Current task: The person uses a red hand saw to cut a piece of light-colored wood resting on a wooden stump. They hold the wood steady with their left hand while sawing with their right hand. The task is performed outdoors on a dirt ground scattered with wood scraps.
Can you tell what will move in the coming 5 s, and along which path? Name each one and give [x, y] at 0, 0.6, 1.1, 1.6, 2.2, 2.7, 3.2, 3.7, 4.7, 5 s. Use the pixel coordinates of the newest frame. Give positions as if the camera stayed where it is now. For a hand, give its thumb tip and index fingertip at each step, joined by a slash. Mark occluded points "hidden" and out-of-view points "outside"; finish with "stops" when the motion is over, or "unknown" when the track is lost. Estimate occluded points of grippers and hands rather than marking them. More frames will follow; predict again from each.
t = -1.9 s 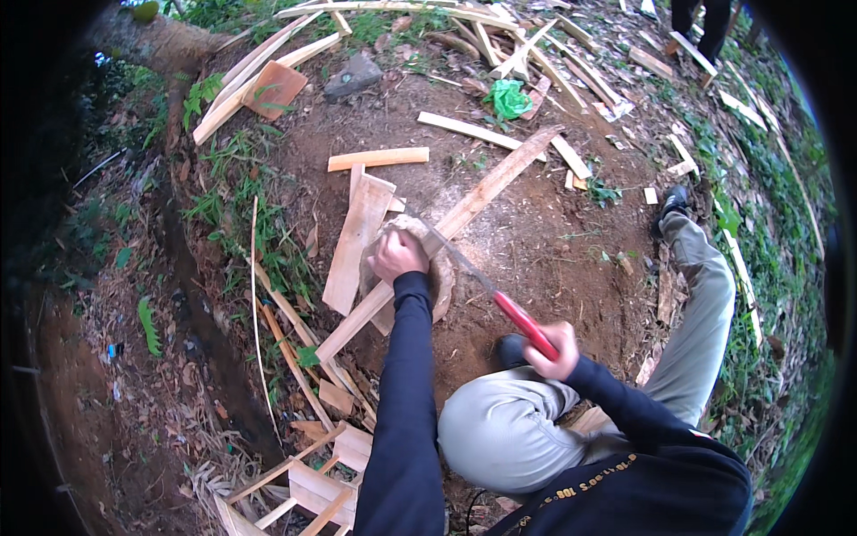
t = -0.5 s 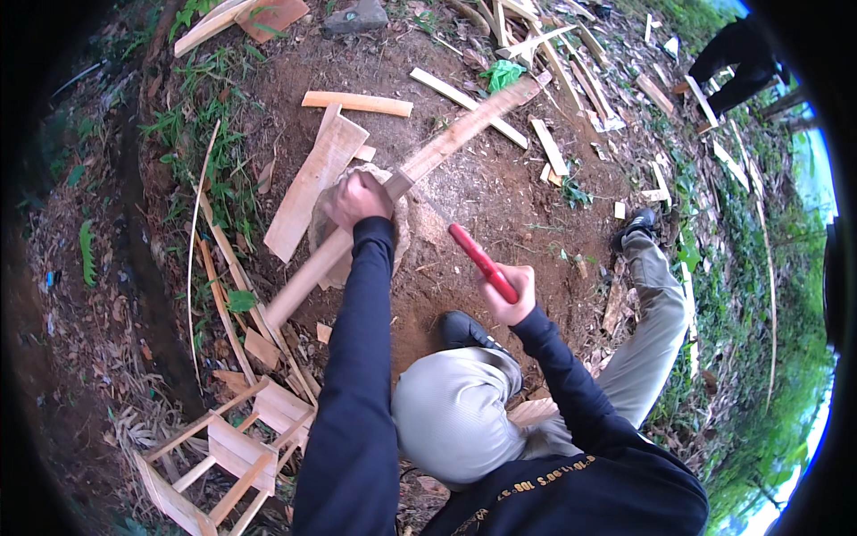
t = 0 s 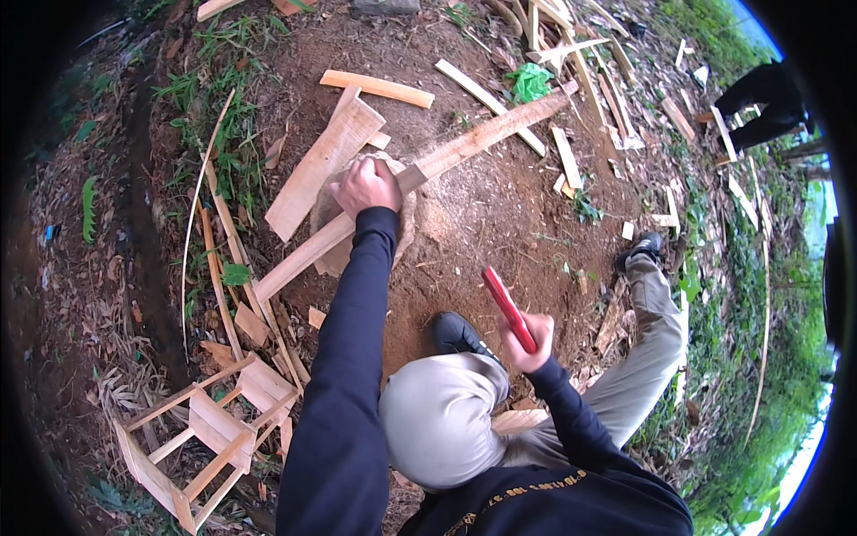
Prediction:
red-handled hand saw: [489, 273] [436, 191] [449, 215] [429, 208] [443, 232] [440, 206] [469, 248] [466, 249] [452, 207] [459, 226]
long light wooden plank: [412, 177] [415, 176] [421, 191] [410, 190] [411, 198] [412, 186] stops
left hand: [374, 160]/[376, 172] [386, 163]/[387, 174] [392, 167]/[393, 179] [374, 164]/[371, 186] [372, 167]/[373, 179] [374, 165]/[377, 176] stops
right hand: [497, 312]/[497, 314] [465, 258]/[465, 261] [456, 273]/[461, 277] [435, 269]/[452, 280] [452, 289]/[453, 292] [460, 274]/[461, 275] [482, 302]/[483, 305] [479, 301]/[481, 305] [469, 269]/[473, 273] [473, 284]/[475, 289]

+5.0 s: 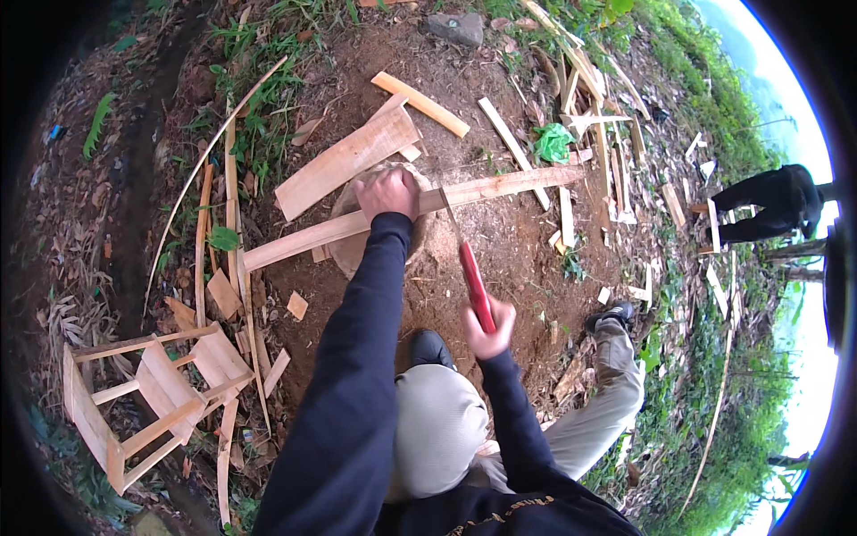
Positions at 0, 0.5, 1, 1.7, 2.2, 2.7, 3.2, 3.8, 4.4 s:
red-handled hand saw: [466, 249] [460, 242] [471, 295] [461, 237] [473, 299] [464, 283] [467, 251] [464, 286] [449, 223]
long light wooden plank: [428, 201] [430, 200] [418, 200] [429, 200] [418, 200] [424, 200] [409, 180] [420, 198] [419, 196]
left hand: [402, 169]/[400, 180] [404, 172]/[402, 183] [390, 170]/[388, 179] [403, 171]/[402, 181] [389, 171]/[388, 181] [391, 171]/[389, 185] [380, 162]/[377, 179] [398, 166]/[392, 178] [394, 167]/[389, 179]
right hand: [466, 305]/[467, 310] [462, 302]/[463, 306] [475, 349]/[474, 349] [465, 297]/[471, 304] [476, 355]/[479, 358] [469, 345]/[474, 348] [476, 320]/[480, 324] [470, 352]/[477, 355] [453, 290]/[461, 301]

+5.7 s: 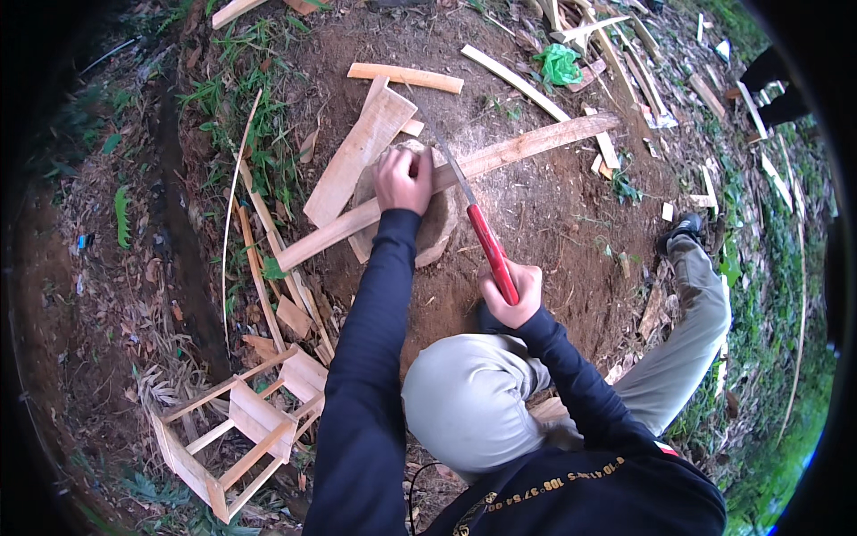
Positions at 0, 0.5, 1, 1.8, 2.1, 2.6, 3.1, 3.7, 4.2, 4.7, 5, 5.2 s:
red-handled hand saw: [473, 212] [495, 217] [513, 223] [500, 211] [487, 215] [484, 174] [243, 283] [378, 138] [530, 93] [392, 440] [425, 263] [435, 232]
long light wooden plank: [443, 176] [447, 175] [443, 166] [451, 178] [434, 179] [435, 159] [215, 244] [262, 75] [280, 37] [294, 186] [352, 194] [380, 187]
left hand: [428, 151]/[417, 171] [451, 188]/[434, 168] [443, 177]/[429, 160] [455, 186]/[438, 171] [445, 186]/[426, 173] [450, 165]/[426, 148] [242, 215]/[211, 210] [271, 100]/[231, 76] [307, 64]/[262, 32] [295, 175]/[280, 129] [361, 192]/[360, 166] [388, 185]/[386, 172]
right hand: [486, 278]/[488, 275] [503, 271]/[513, 281] [533, 278]/[533, 281] [517, 272]/[525, 282] [511, 271]/[517, 275] [533, 207]/[545, 224] [351, 310]/[359, 306] [464, 274]/[468, 252] [612, 217]/[580, 210] [493, 465]/[601, 473] [478, 242]/[539, 271] [487, 225]/[530, 257]

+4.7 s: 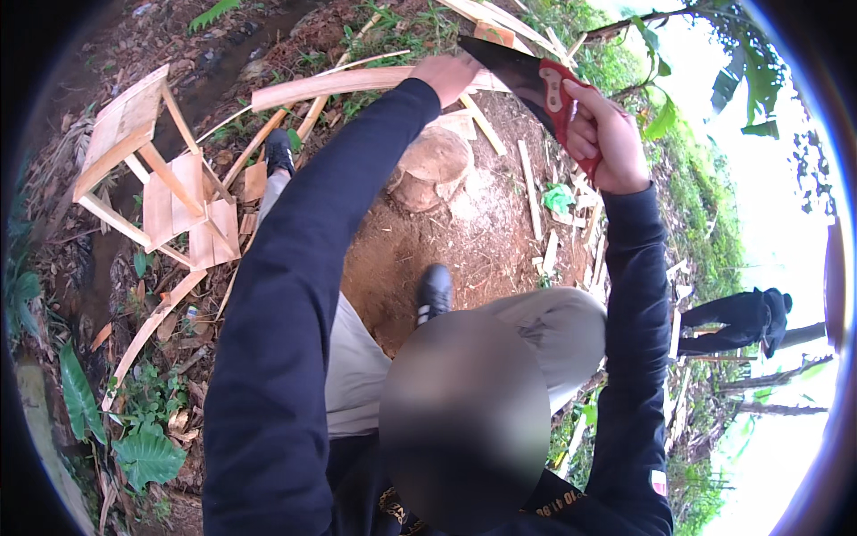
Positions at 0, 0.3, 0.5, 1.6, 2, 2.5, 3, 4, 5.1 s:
red-handled hand saw: [542, 86] [499, 126] [486, 142] [475, 193] [476, 204] [489, 194] [477, 205] [486, 197] [486, 195]
long light wooden plank: [449, 78] [432, 119] [437, 136] [459, 158] [460, 159] [470, 165] [460, 159] stops
left hand: [458, 75]/[475, 59] [438, 122]/[451, 113] [442, 138]/[447, 133] [457, 166]/[457, 152] [457, 165]/[455, 151] [469, 170]/[468, 158] [458, 165]/[457, 152] stops
right hand: [574, 88]/[587, 113] [527, 131]/[542, 152] [513, 152]/[523, 175] [468, 227]/[467, 234] [472, 235]/[470, 239] [479, 225]/[479, 235] [471, 238]/[470, 246] [481, 232]/[479, 240] [480, 232]/[480, 239]

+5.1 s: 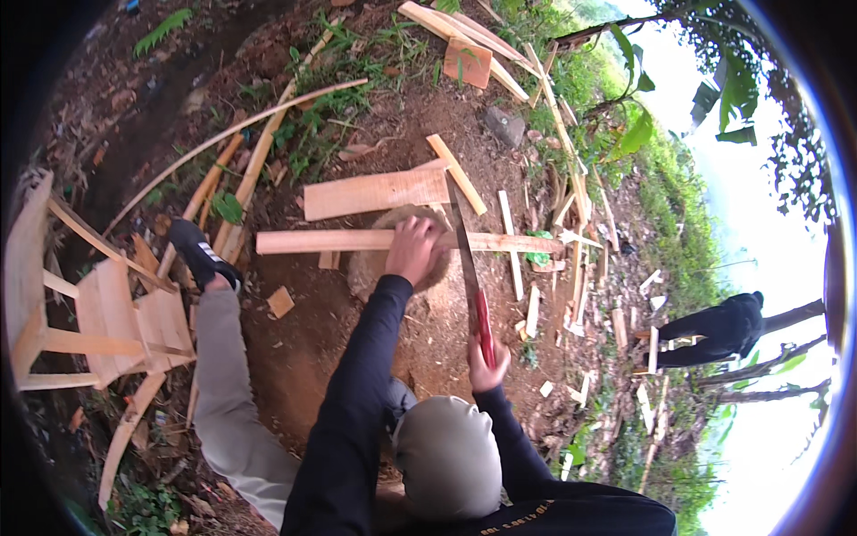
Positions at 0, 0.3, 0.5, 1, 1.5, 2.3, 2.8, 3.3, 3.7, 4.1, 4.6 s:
red-handled hand saw: [479, 295] [479, 304] [485, 320] [472, 319] [479, 316] [471, 298] [478, 298] [463, 274] [471, 294] [476, 297] [482, 285]
right hand: [474, 342]/[473, 349] [475, 350]/[475, 361] [477, 364]/[479, 377] [466, 358]/[464, 367] [473, 364]/[473, 375] [466, 344]/[465, 351] [466, 339]/[466, 351] [458, 331]/[460, 338] [451, 349]/[465, 356] [465, 339]/[466, 355] [472, 330]/[471, 338]

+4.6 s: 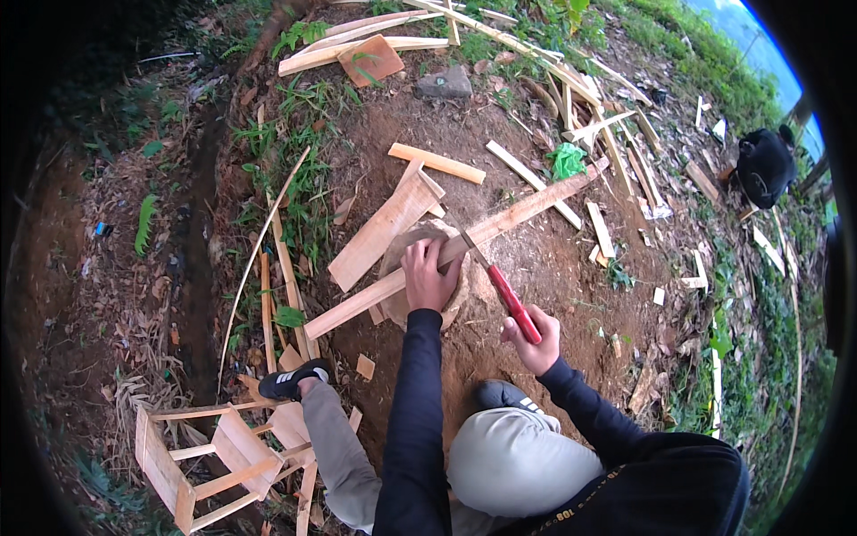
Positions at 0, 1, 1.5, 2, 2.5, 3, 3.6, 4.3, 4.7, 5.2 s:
red-handled hand saw: [493, 271] [484, 262] [507, 291] [496, 269] [517, 292] [518, 285] [521, 290] [507, 295] [495, 287] [502, 302]
left hand: [458, 256]/[444, 241] [459, 257]/[443, 242] [457, 253]/[440, 239] [455, 251]/[438, 238] [454, 249]/[435, 236] [449, 246]/[430, 234] stops
right hand: [505, 320]/[512, 325] [496, 308]/[501, 314] [524, 333]/[523, 338] [515, 318]/[516, 323] [534, 337]/[530, 334] [536, 335]/[538, 339] [534, 336]/[537, 343] [533, 344]/[537, 351] [520, 336]/[520, 333] [527, 348]/[524, 346]

